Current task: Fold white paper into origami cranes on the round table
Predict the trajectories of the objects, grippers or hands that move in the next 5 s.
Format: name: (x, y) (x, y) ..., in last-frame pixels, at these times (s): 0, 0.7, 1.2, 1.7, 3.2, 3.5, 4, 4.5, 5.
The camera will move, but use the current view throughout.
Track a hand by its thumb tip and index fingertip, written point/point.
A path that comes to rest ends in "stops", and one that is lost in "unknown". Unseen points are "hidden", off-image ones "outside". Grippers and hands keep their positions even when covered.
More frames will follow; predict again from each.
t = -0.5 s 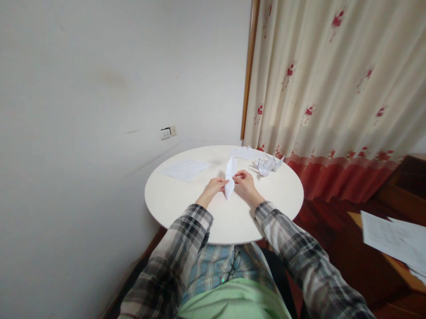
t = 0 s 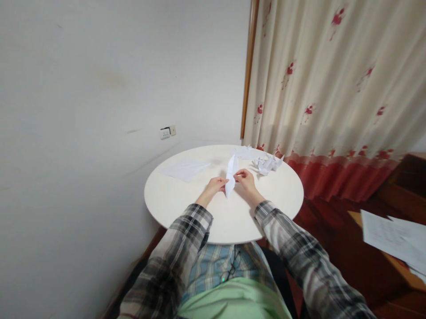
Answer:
left hand: (230, 180)/(227, 184) (231, 180)/(227, 184) (231, 180)/(227, 184) (228, 177)/(227, 180) (225, 176)/(225, 175) (227, 176)/(224, 177) stops

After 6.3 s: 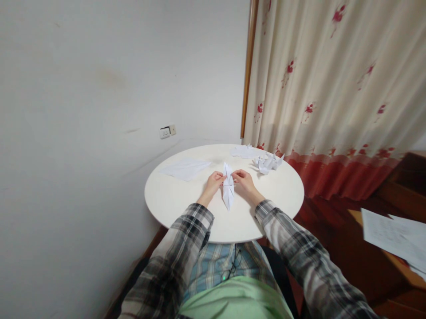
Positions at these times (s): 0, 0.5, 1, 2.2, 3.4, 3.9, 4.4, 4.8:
left hand: (229, 176)/(223, 177) (229, 178)/(223, 176) (232, 182)/(232, 180) (236, 188)/(235, 186) (232, 182)/(231, 179) (229, 177)/(226, 175) (229, 176)/(225, 176) (230, 180)/(227, 174)

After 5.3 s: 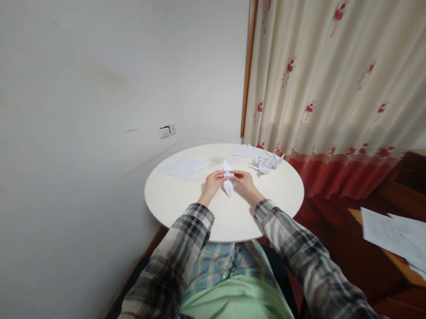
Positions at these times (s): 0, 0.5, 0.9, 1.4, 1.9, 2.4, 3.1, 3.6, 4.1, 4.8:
white origami paper crane: (228, 180) (228, 182) (227, 183) (227, 182) (226, 174) (228, 167) stops

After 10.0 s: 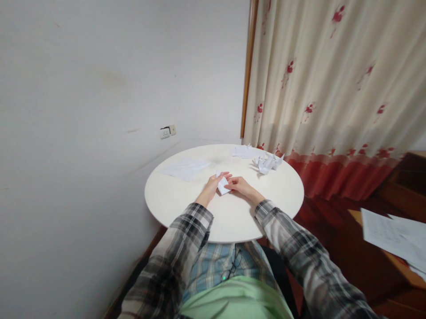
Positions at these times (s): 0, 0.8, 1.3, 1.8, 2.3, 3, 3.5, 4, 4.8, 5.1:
white origami paper crane: (223, 185) (226, 176) (227, 176) (227, 174) (228, 173) (228, 178) (228, 176) (227, 178) (227, 184) (227, 184)
right hand: (225, 187)/(230, 189) (229, 180)/(231, 179) (230, 179)/(233, 180) (230, 176)/(231, 177) (231, 175)/(232, 179) (231, 176)/(232, 177) (231, 177)/(232, 176) (232, 175)/(232, 175) (230, 174)/(229, 176) (230, 174)/(227, 176)

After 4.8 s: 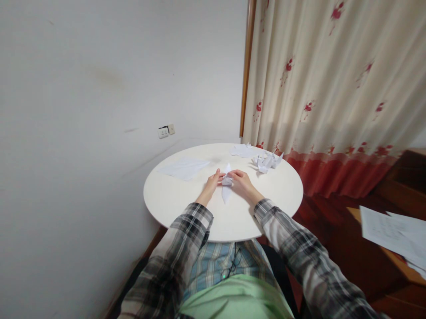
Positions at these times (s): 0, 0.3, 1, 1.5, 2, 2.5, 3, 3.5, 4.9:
left hand: (221, 169)/(227, 175) (219, 169)/(226, 175) (215, 168)/(221, 174) (217, 167)/(224, 173) (226, 177)/(225, 177) (225, 178)/(225, 178) (227, 179)/(225, 179) (226, 179)/(225, 179) (224, 176)/(222, 176)

